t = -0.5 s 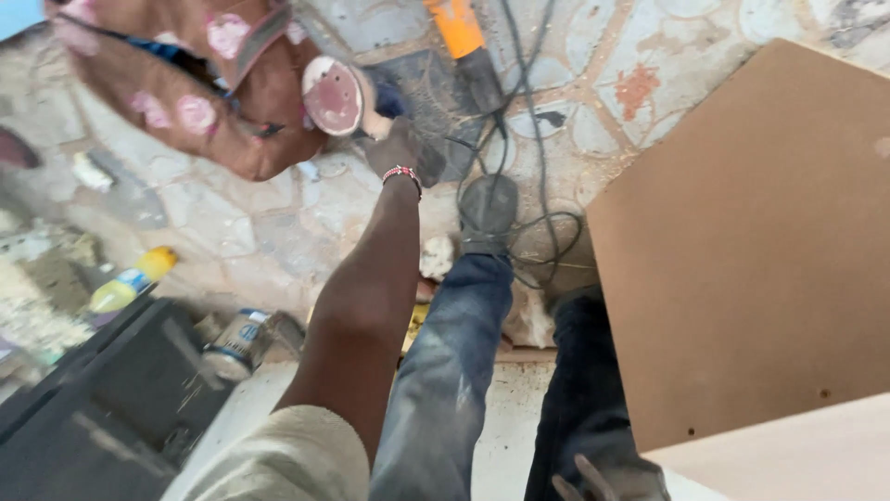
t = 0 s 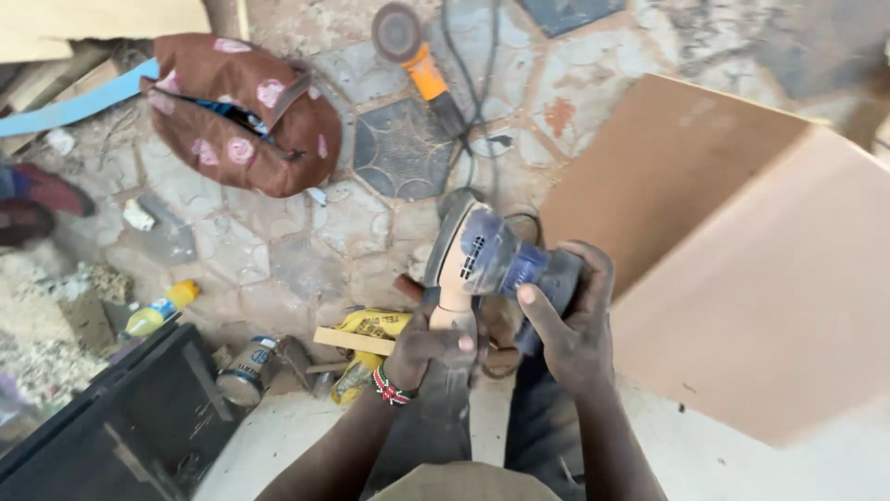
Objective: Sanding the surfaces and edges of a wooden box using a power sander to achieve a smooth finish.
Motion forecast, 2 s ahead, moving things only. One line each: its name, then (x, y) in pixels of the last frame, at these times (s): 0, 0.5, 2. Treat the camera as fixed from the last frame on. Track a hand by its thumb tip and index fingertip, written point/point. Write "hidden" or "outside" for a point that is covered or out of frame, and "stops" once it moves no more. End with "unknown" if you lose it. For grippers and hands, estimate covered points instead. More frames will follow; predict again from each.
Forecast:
blue power sander: (498, 264) (727, 392) outside
wooden box: (723, 257) (723, 257) (797, 270)
left hand: (471, 342)/(478, 322) (655, 449)/(672, 440) (745, 291)/(680, 216)
right hand: (527, 293)/(568, 244) (784, 425)/(806, 396) outside

